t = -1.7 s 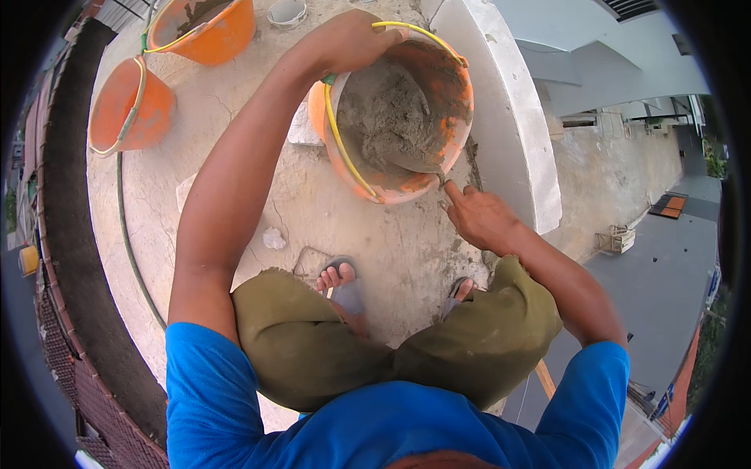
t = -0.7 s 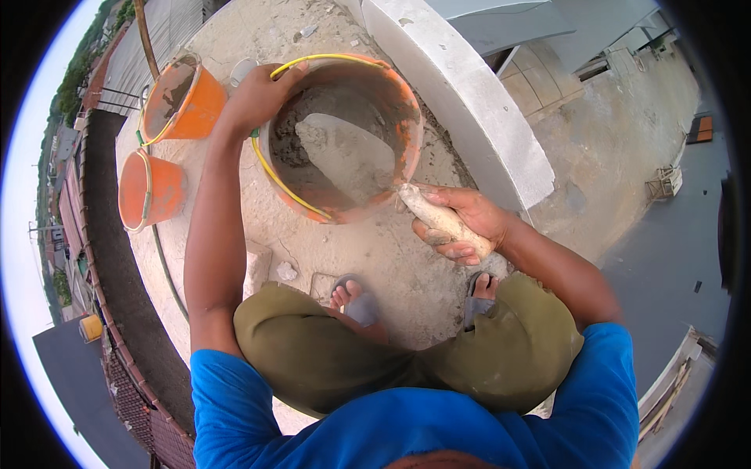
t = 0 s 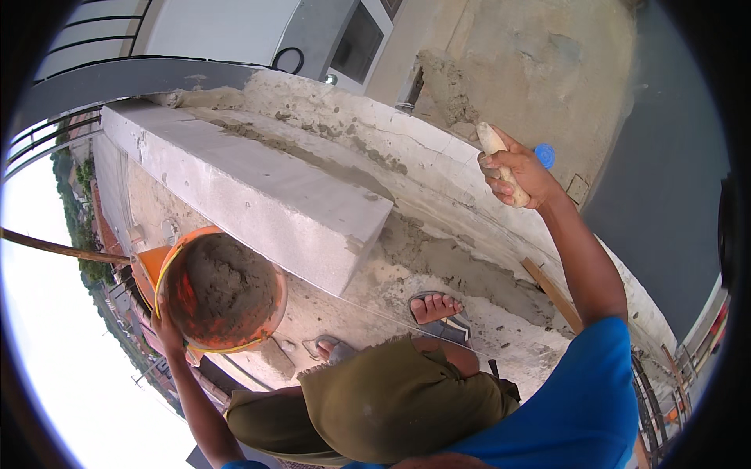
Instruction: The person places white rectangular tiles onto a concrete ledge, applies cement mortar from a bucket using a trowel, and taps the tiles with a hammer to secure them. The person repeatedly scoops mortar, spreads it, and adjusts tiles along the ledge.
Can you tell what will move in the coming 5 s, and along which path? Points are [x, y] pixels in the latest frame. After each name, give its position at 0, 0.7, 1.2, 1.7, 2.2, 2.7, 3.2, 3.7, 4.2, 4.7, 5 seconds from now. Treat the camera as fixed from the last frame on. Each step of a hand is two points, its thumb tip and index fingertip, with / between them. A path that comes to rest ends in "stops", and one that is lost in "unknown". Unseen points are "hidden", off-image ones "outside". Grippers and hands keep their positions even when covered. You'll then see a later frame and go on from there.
wooden-handled trowel: [475, 127] [386, 115] [244, 234] [279, 275] [269, 326] [302, 220] [433, 61] [202, 116] [248, 266] [273, 313] [237, 335]
left hand: [159, 298]/[168, 292] [158, 303]/[166, 296] [163, 289]/[174, 285] [169, 288]/[181, 280] [168, 278]/[181, 268] [156, 283]/[167, 277] [158, 296]/[167, 290] [161, 286]/[170, 283] [163, 280]/[174, 276] [169, 287]/[182, 281] [157, 276]/[171, 272]
right hand: [487, 159]/[472, 135] [398, 161]/[400, 141] [298, 271]/[276, 235] [307, 276]/[288, 264] [289, 348]/[275, 326] [374, 286]/[322, 229] [419, 102]/[428, 82] [261, 160]/[250, 125] [282, 267]/[265, 257] [294, 338]/[287, 315] [274, 356]/[257, 334]

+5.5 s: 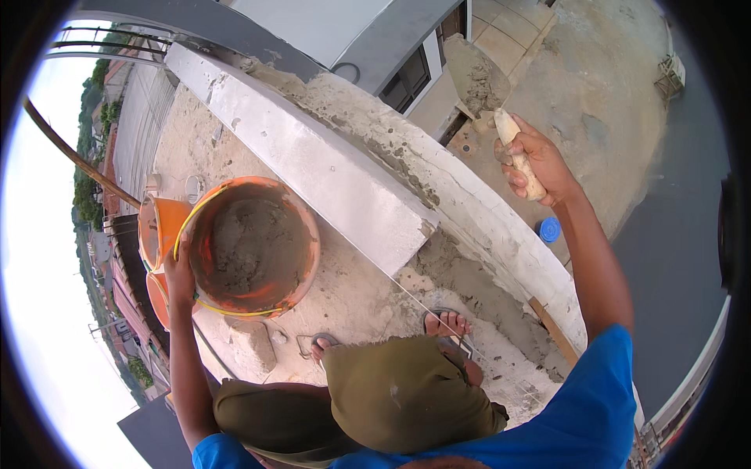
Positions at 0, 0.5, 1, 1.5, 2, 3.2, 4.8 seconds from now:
orange mortar bucket with yellow handle: [250, 247] [247, 247] [243, 248] [237, 276] [241, 253] [237, 263] [239, 256]
wooden-handled trowel: [493, 110] [388, 112] [256, 165] [304, 256] [258, 296] [304, 69] [280, 242]
left hand: [182, 235]/[189, 238] [178, 236]/[186, 234] [181, 232]/[190, 235] [193, 244]/[204, 243] [185, 226]/[197, 227] [180, 257]/[179, 257] [184, 241]/[198, 241]
right hand: [509, 148]/[491, 121] [395, 128]/[401, 110] [314, 195]/[293, 168] [334, 282]/[320, 255] [283, 320]/[270, 298] [319, 102]/[321, 87] [308, 266]/[302, 250]

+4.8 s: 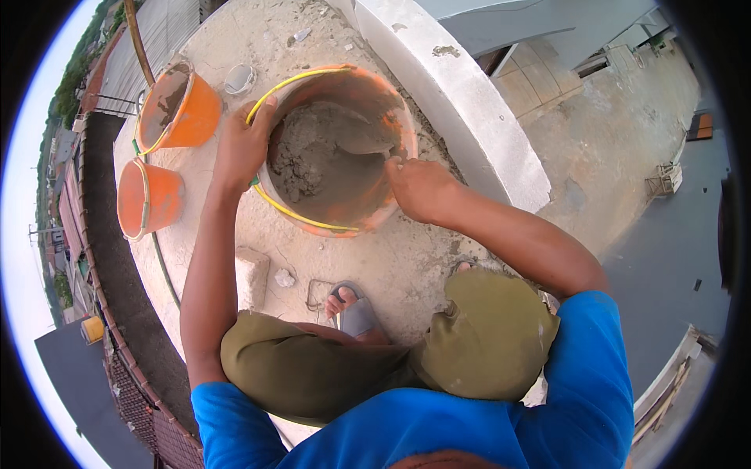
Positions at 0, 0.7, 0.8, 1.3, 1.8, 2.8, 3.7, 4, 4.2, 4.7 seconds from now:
orange mortar bucket with yellow handle: [333, 150] [338, 163] [336, 158] [309, 149] [320, 146] [331, 144] [313, 152] [280, 153] [269, 157] [288, 158]
wooden-handled trowel: [381, 156] [346, 226] [345, 222] [522, 77] [525, 62] [419, 116] [414, 191] [596, 197] [624, 222] [568, 222]
left hand: [271, 100]/[275, 114] [287, 102]/[283, 128] [275, 101]/[274, 122] [235, 105]/[240, 117] [259, 92]/[255, 99] [275, 88]/[272, 101] [246, 105]/[247, 109] [214, 114]/[214, 117] [208, 120]/[205, 122] [221, 120]/[220, 120]
right hand: [411, 192]/[401, 174] [363, 254]/[348, 232] [372, 247]/[346, 228] [550, 120]/[519, 88] [510, 74]/[514, 69] [478, 149]/[458, 123] [450, 234]/[407, 217] [602, 231]/[587, 201] [617, 243]/[614, 225] [558, 254]/[561, 237]

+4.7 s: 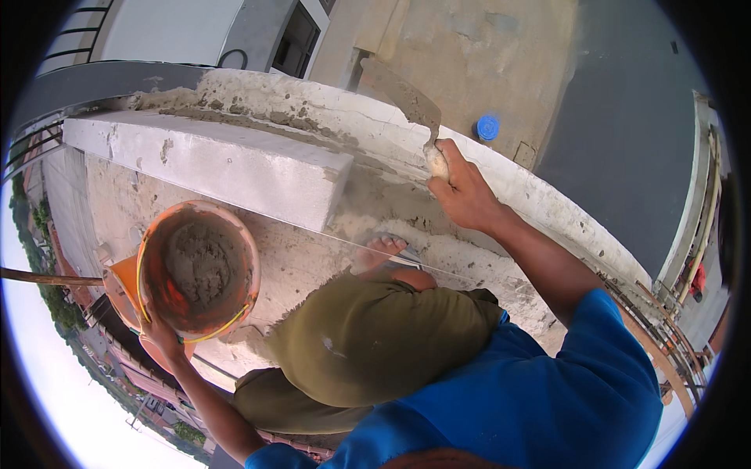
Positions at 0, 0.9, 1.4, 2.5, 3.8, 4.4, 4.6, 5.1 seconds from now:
orange mortar bucket with yellow handle: [198, 271] [209, 299] [215, 298] [203, 265] [203, 276] [205, 274] [204, 271] [194, 253]
wooden-handled trowel: [428, 131] [218, 239] [267, 261] [522, 111] [461, 146] [355, 113] [239, 253] [399, 259]
left hand: [147, 302]/[149, 294] [167, 284]/[174, 274] [169, 284]/[176, 271] [144, 286]/[149, 277] [146, 306]/[146, 300] [145, 299]/[150, 294] [146, 286]/[154, 282] [141, 279]/[150, 272]
right hand: [434, 182]/[434, 152] [255, 255]/[239, 239] [294, 274]/[273, 248] [538, 163]/[517, 121] [481, 166]/[479, 152] [399, 166]/[377, 130] [301, 277]/[278, 243] [406, 282]/[415, 272]

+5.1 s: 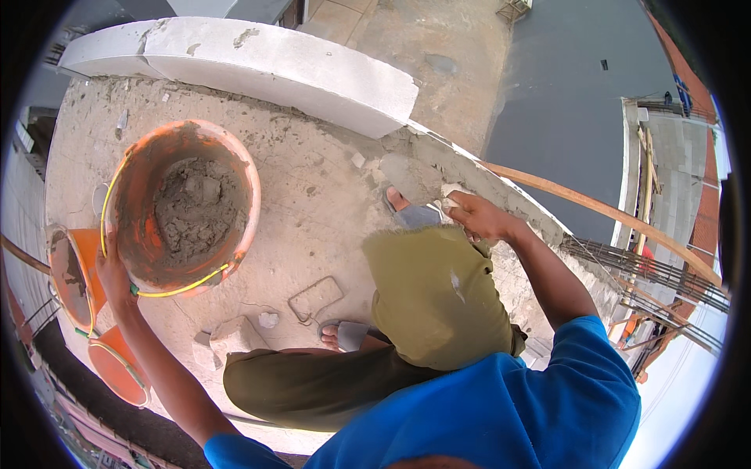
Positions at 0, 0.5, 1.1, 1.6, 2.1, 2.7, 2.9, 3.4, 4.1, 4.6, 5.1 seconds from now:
orange mortar bucket with yellow handle: [182, 208] [156, 213] [146, 211] [150, 206] [153, 209] [159, 207] [166, 209] [204, 195] [213, 203] [193, 217] [226, 226]
wooden-handled trowel: [432, 190] [407, 180] [457, 202] [492, 227] [463, 210] [407, 179] [469, 213] [380, 205] [248, 229] stops
small white stone chip: [358, 159] [358, 159] [358, 159] [358, 159] [358, 159] [358, 159] [358, 159] [358, 159] [358, 159] [360, 174] [359, 196]
left hand: [108, 227]/[118, 227] [100, 226]/[109, 226] [98, 230]/[102, 228] [99, 224]/[104, 219] [103, 225]/[109, 221] [104, 226]/[115, 221] [106, 228]/[115, 222] [128, 218]/[138, 206] [129, 223]/[134, 216] [122, 198]/[99, 204] [366, 206]/[363, 185]
right hand: [444, 206]/[444, 206] [406, 186]/[401, 195] [456, 213]/[454, 220] [489, 229]/[478, 229] [464, 212]/[450, 215] [409, 184]/[412, 189] [462, 220]/[461, 228] [414, 238]/[411, 212] [360, 191]/[359, 182] [360, 182]/[364, 170] [361, 195]/[350, 192]

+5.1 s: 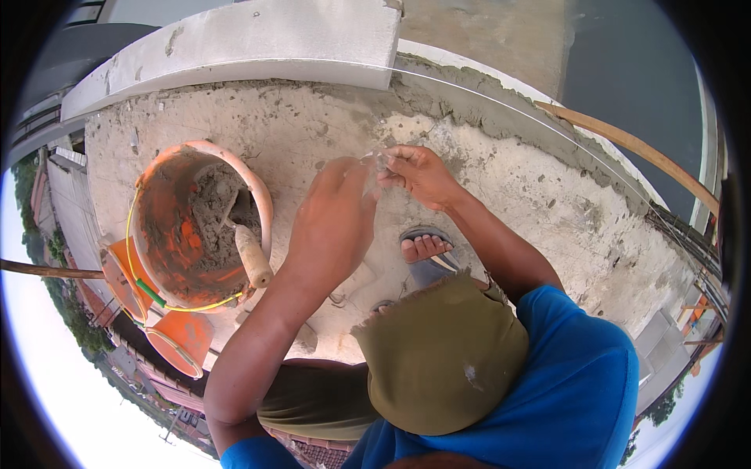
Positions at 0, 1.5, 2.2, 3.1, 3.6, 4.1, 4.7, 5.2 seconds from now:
small white stone chip: [381, 162] [402, 81] [403, 82] [388, 72] [397, 71] hidden hidden hidden
left hand: [366, 191]/[359, 163] [349, 60]/outside [345, 58]/outside [343, 62]/outside [341, 60]/outside [341, 59]/outside [340, 60]/outside [340, 65]/outside
right hand: [385, 160]/[373, 156] [400, 83]/[401, 76] [402, 83]/[403, 77] [397, 78]/[398, 73] [398, 82]/[398, 74] [393, 87]/[404, 31] [383, 91]/[399, 31] [381, 90]/[395, 30]

